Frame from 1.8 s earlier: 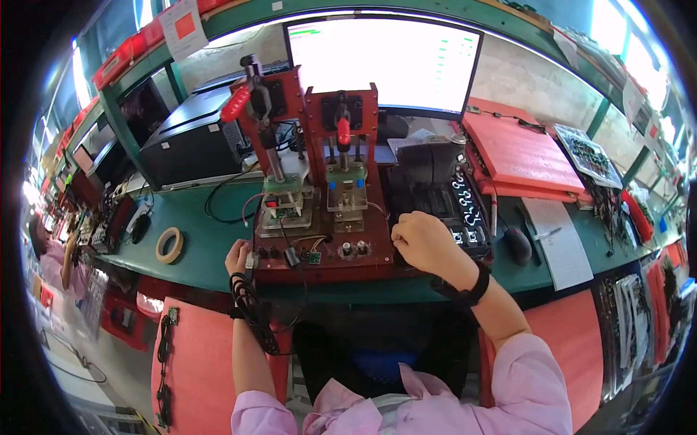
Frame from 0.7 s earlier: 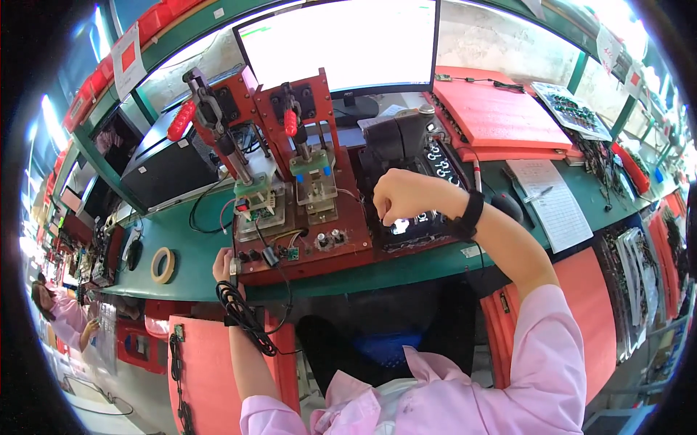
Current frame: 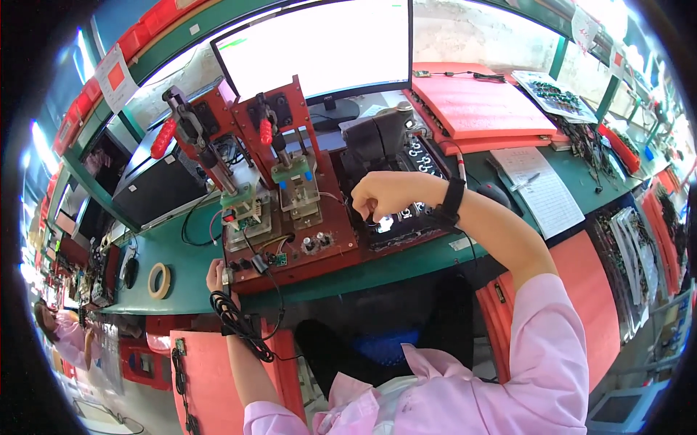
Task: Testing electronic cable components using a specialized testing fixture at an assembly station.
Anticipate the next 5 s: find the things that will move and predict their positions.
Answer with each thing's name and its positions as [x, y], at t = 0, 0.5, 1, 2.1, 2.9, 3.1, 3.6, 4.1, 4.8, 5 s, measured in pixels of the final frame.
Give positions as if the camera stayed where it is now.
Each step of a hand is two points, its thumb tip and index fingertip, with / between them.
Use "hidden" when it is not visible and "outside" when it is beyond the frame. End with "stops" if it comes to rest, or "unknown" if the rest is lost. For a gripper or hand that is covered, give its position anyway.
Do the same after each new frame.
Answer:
right hand: [374, 222]/[369, 216] [403, 212]/[405, 205] [419, 203]/[419, 197] [431, 185]/[432, 181] [436, 174]/[437, 171] [435, 169]/[443, 168] [427, 169]/[427, 167] [426, 162]/[426, 159] [414, 150]/[416, 151] [410, 144]/[413, 143]

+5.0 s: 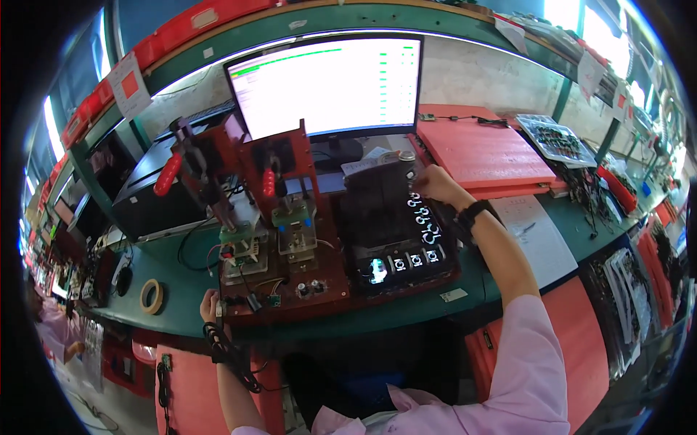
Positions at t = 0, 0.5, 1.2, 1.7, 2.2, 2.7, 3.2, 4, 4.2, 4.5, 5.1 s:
black throttle controller handle: [376, 187] [382, 189] [382, 196] [388, 207] [367, 193] [373, 192] [372, 189] [372, 189] [373, 189] [372, 187] [379, 184]
right hand: [414, 190]/[417, 189] [367, 173]/[371, 166] [349, 195]/[365, 175] [370, 246]/[380, 202] [334, 180]/[349, 174] [340, 171]/[360, 179] [338, 182]/[354, 177] stops

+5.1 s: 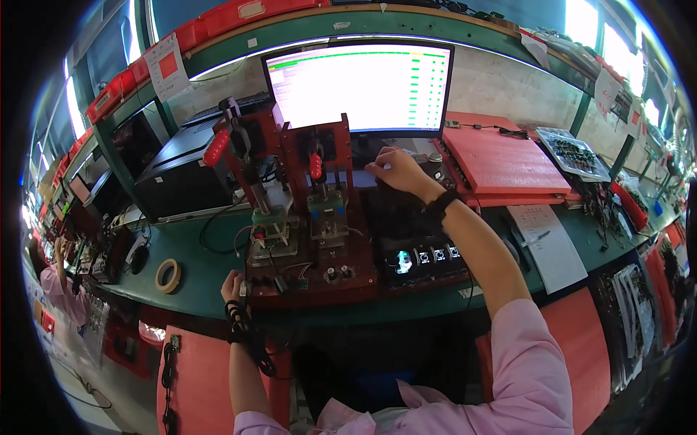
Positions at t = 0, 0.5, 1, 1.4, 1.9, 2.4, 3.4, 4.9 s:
black coiled USB cable with green circuit board: [248, 336] [237, 343] [231, 342] [239, 338] [242, 342] stops
left hand: [236, 276]/[237, 271] [226, 279]/[231, 279] [222, 278]/[225, 271] [228, 277]/[229, 270] stops
right hand: [367, 174]/[379, 172] [444, 423]/[426, 430] outside [504, 252]/[505, 234] [496, 256]/[498, 238] stops

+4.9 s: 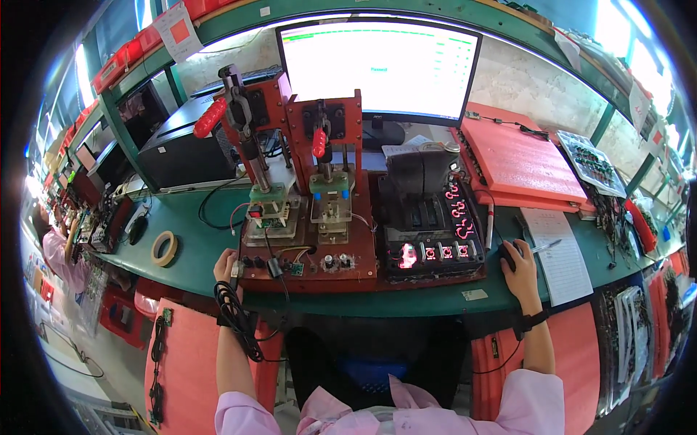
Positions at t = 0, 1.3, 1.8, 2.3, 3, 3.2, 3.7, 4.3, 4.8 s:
black coiled USB cable with green circuit board: [237, 320] [236, 319] [240, 317] [248, 315] [262, 339] [270, 350] [290, 346] [297, 368] [394, 346]
toggle clamp lever with red handle: [210, 117] [210, 117] [210, 117] [221, 120] [253, 37] [244, 44] stops
left hand: [232, 251]/[234, 254] [230, 253]/[234, 258] [234, 251]/[238, 255] [225, 279]/[241, 285] [254, 336]/[256, 332] [262, 353]/[261, 344] [279, 362]/[280, 357] [273, 366]/[274, 360] [346, 337]/[349, 329]

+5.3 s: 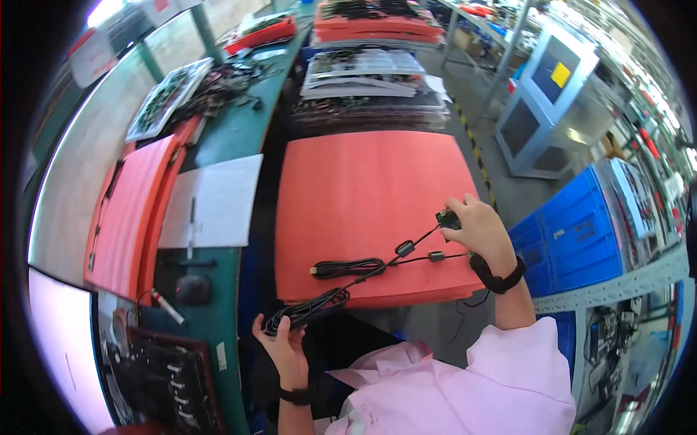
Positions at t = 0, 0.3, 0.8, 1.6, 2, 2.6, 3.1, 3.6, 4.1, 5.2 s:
black coiled USB cable with green circuit board: [314, 309] [342, 244] [346, 232] [322, 240] stops
left hand: [285, 319]/[268, 312] [308, 247]/[287, 235] [317, 230]/[305, 222] [280, 349]/[282, 343] outside outside outside outside outside outside
right hand: [448, 231]/[452, 208] [472, 223]/[480, 210] [464, 222]/[478, 208] [357, 325]/[351, 317] [293, 358]/[285, 353] [283, 399]/[274, 394] [299, 410]/[290, 401] outside outside outside

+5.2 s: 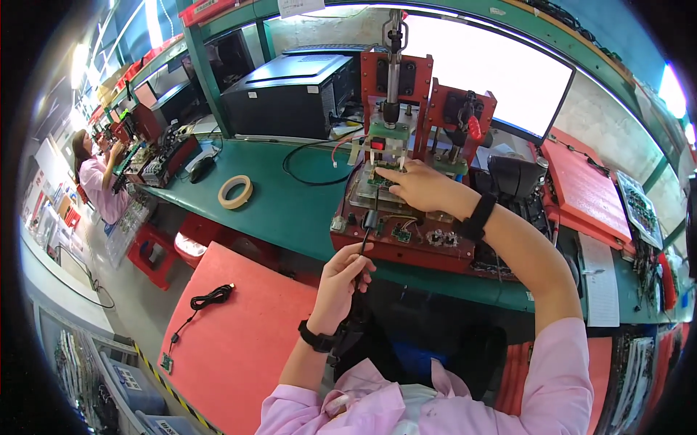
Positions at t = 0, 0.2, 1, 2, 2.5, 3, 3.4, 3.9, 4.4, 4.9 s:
black coiled USB cable with green circuit board: [357, 299] [357, 301] [363, 294] [276, 280] [320, 275] [329, 278] [331, 278] [329, 275] [325, 271] [323, 272]
toggle clamp lever with red handle: [402, 15] [402, 15] [402, 15] [381, 73] [378, 76] [388, 69] stops
left hand: [360, 256]/[369, 246] [361, 263]/[369, 254] [376, 299]/[361, 274] [248, 283]/[248, 275] [312, 254]/[315, 242] [320, 256]/[323, 247] [326, 250]/[327, 243] [326, 246]/[324, 241] [322, 236]/[322, 230] [329, 215]/[333, 202]
right hand: [393, 190]/[381, 170] [394, 192]/[380, 173] [393, 17]/outside [387, 82]/[379, 83] [375, 83]/[370, 87] [343, 221]/[332, 216] [333, 229]/[331, 223] [379, 258]/[380, 257] [376, 266]/[377, 263] [362, 218]/[364, 211]

